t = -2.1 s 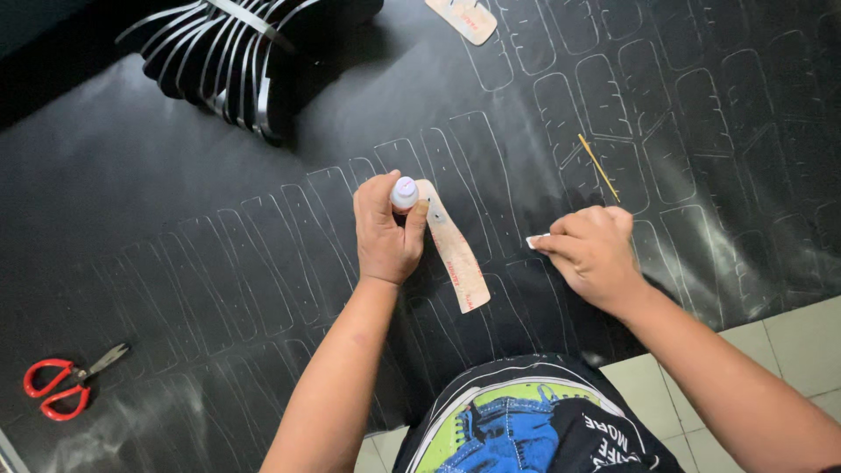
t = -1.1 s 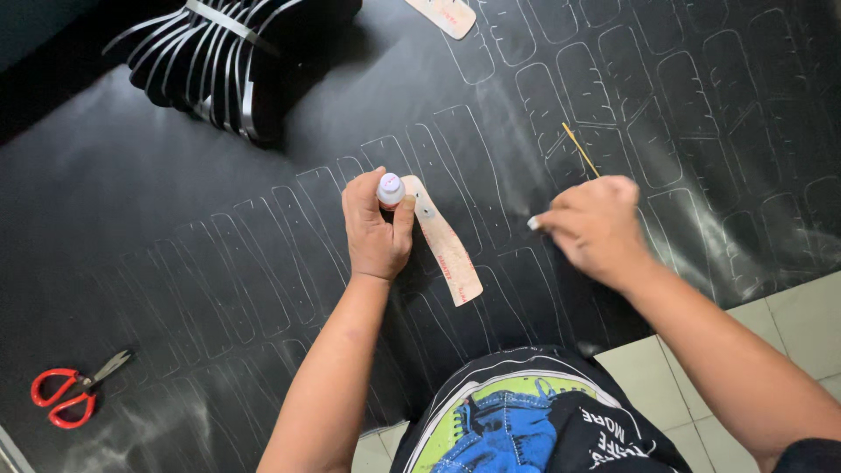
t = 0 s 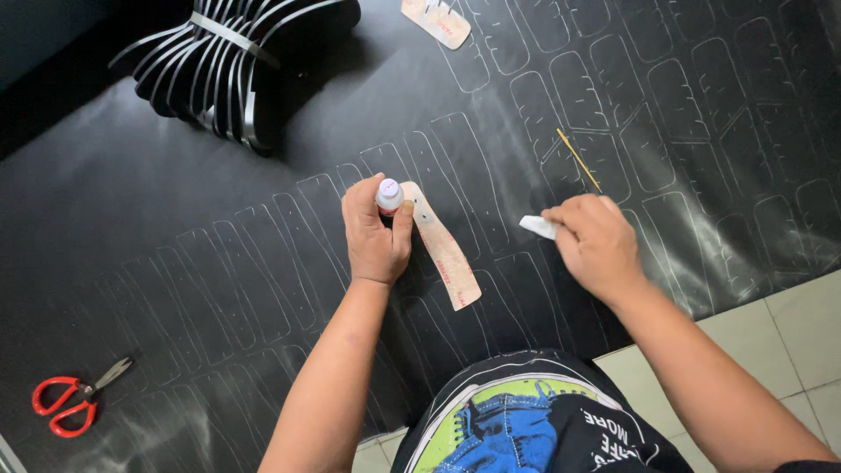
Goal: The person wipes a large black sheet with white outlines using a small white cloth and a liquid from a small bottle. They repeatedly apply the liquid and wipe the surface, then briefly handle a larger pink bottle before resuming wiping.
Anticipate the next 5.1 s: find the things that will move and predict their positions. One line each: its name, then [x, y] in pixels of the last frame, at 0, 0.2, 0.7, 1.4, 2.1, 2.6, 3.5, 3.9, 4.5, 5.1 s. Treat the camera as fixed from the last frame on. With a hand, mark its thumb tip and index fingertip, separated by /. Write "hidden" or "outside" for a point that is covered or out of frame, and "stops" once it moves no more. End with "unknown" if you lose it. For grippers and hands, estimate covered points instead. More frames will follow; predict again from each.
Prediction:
small red bottle with white cap: [389, 198] [389, 199] [391, 201] [383, 180] [466, 174] [483, 196] [412, 267] stops
small white cloth: [537, 226] [530, 228] [530, 213] [615, 173] [549, 164] [559, 173] [481, 143] [474, 123] [488, 190] [491, 195]
left hand: [410, 204]/[382, 178] [410, 204]/[382, 178] [410, 206]/[385, 180] [403, 188]/[378, 163] [487, 185]/[454, 165] [501, 206]/[475, 193] [433, 250]/[394, 260] stops
right hand: [553, 227]/[550, 215] [543, 233]/[543, 224] [537, 220]/[540, 214] [625, 195]/[616, 170] [560, 167]/[537, 153] [577, 173]/[568, 162] [497, 156]/[492, 151] [489, 144]/[487, 147] [507, 193]/[497, 198] [504, 204]/[498, 205]

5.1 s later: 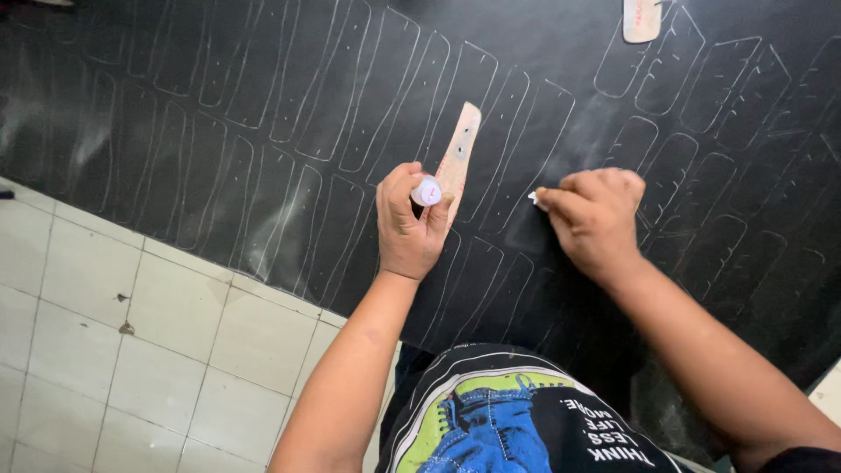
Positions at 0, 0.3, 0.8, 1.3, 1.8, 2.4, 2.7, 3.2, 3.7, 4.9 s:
small red bottle with white cap: [426, 192] [426, 191] [426, 191] [426, 191] [426, 190] [425, 189] [426, 189] [427, 189] [427, 190] [462, 231]
small white cloth: [535, 197] [524, 205] [568, 152] [592, 101] [564, 140] [510, 224] [501, 236] [610, 131] [572, 178] [586, 245]
left hand: [450, 195]/[419, 175] [451, 195]/[419, 174] [452, 199]/[419, 176] [451, 199]/[419, 178] [450, 198]/[420, 176] [451, 194]/[419, 173] [451, 194]/[419, 173] [451, 193]/[419, 172] [449, 195]/[419, 173] [474, 236]/[446, 208]
right hand: [536, 213]/[532, 209] [529, 222]/[527, 215] [576, 162]/[579, 166] [599, 114]/[605, 115] [579, 140]/[574, 143] [538, 214]/[527, 216] [526, 227]/[516, 229] [616, 146]/[614, 146] [585, 202]/[567, 201] [601, 245]/[593, 221]

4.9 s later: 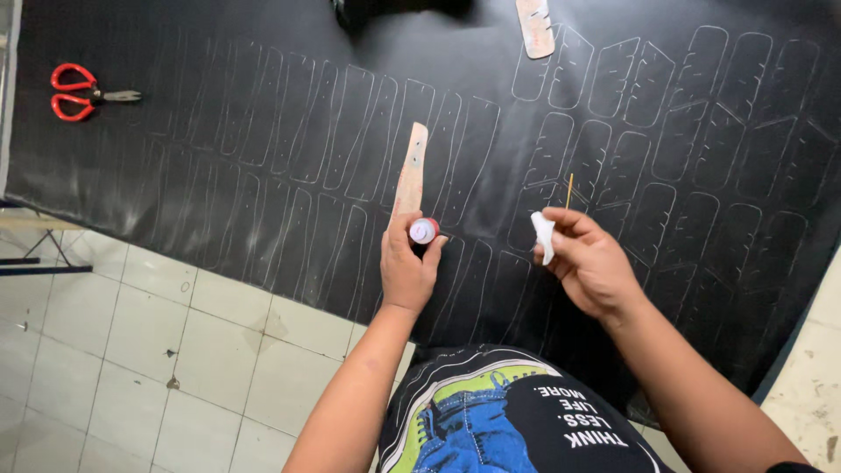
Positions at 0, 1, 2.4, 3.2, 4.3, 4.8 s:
small red bottle with white cap: [424, 230] [423, 227] [446, 218] [498, 171] [422, 205] [423, 205]
small white cloth: [543, 235] [486, 270] [542, 216] [547, 184] [503, 171] [514, 145]
left hand: [442, 239]/[414, 216] [475, 281]/[470, 284] [465, 227]/[444, 201] [505, 190]/[489, 169] [442, 215]/[415, 189] [445, 216]/[415, 190]
right hand: [555, 233]/[546, 214] [513, 261]/[505, 261] [541, 220]/[537, 196] [557, 186]/[550, 177] [513, 172]/[513, 171] [521, 149]/[527, 149]

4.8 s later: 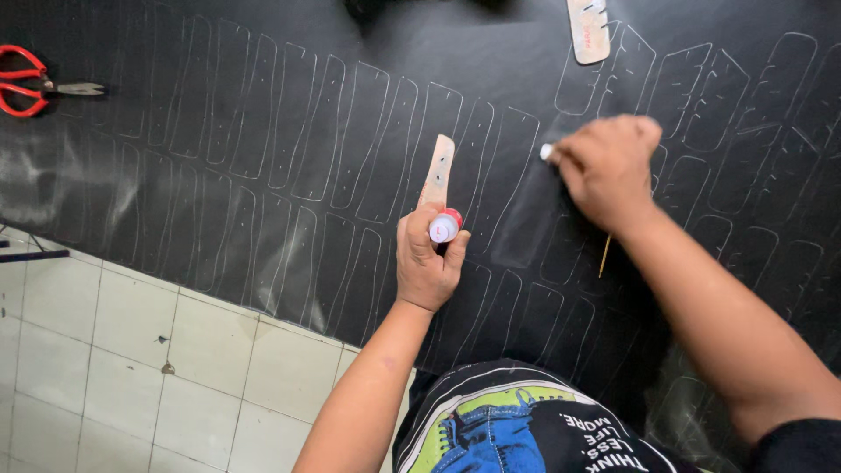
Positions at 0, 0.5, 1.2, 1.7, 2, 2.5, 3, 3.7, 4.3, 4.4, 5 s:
small white cloth: [547, 152] [529, 191] [502, 235] [500, 226] [490, 251] [580, 132] [550, 143] [638, 58] [565, 166] [562, 148] [503, 231]
right hand: [554, 158]/[561, 158] [544, 191]/[538, 187] [516, 230]/[513, 223] [522, 229]/[513, 226] [515, 255]/[504, 252] [589, 150]/[585, 152] [543, 191]/[538, 192] [657, 85]/[659, 91] [568, 152]/[567, 143] [559, 144]/[564, 133] [520, 218]/[522, 220]

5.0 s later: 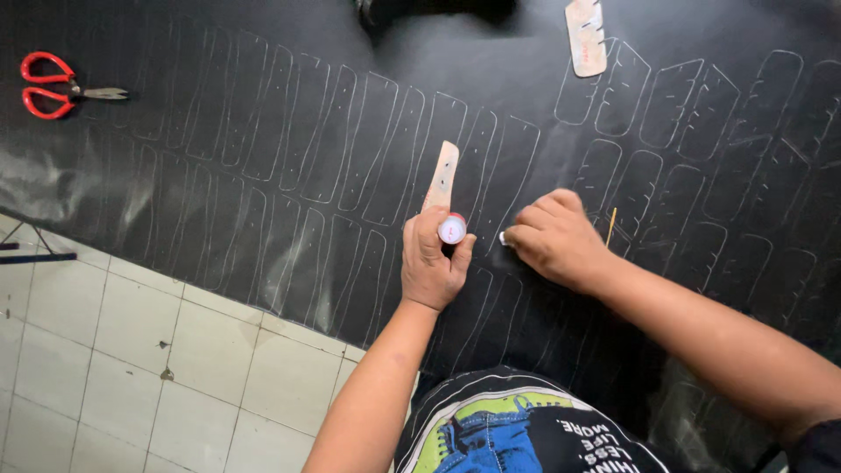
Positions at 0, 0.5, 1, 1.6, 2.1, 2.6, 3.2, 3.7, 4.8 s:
small red bottle with white cap: [452, 229] [452, 229] [451, 229] [453, 230] [453, 229] [453, 224] [460, 208] [473, 212] [477, 211]
small white cloth: [505, 238] [524, 193] [525, 190] [546, 151] [542, 232] [730, 87] [594, 316] [551, 368] [500, 280]
left hand: [472, 236]/[444, 210] [472, 236]/[445, 210] [473, 237]/[445, 210] [473, 238]/[444, 212] [474, 238]/[445, 211] [473, 229]/[444, 205] [479, 216]/[455, 192] [493, 222]/[465, 192] [489, 226]/[469, 189]
right hand: [522, 225]/[524, 227] [521, 211]/[524, 213] [531, 223]/[532, 229] [548, 177]/[550, 181] [567, 219]/[554, 218] [751, 88]/[752, 90] [600, 328]/[595, 307] [561, 368]/[561, 353] [621, 385]/[621, 365]

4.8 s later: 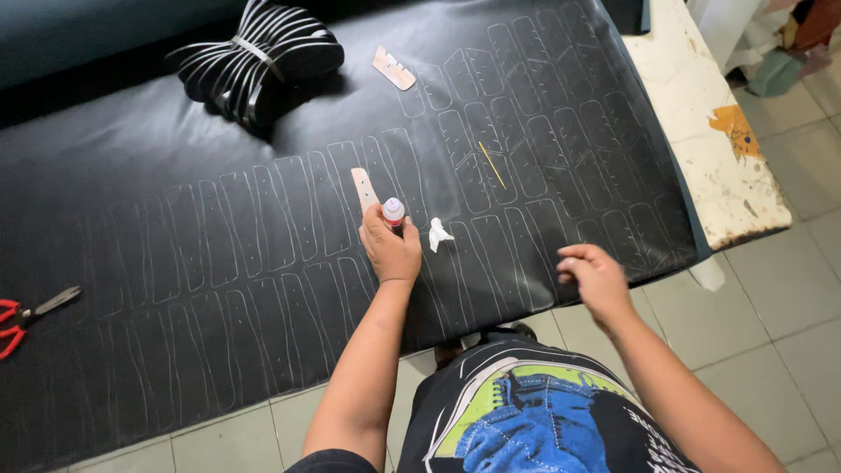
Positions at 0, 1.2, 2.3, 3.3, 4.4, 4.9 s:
small red bottle with white cap: [393, 213] [384, 214] [395, 231] [398, 235] [393, 241] [378, 307]
small white cloth: [439, 234] [439, 234] [439, 234] [439, 234] [429, 231] [412, 240]
left hand: [408, 219]/[378, 201] [401, 214]/[372, 202] [410, 234]/[382, 219] [414, 238]/[385, 221] [413, 245]/[392, 234] [400, 307]/[378, 298]
right hand: [563, 253]/[554, 244] [586, 254]/[586, 239] [423, 185]/[426, 153] [431, 167]/[427, 151] [448, 241]/[448, 225] [429, 243]/[428, 235]

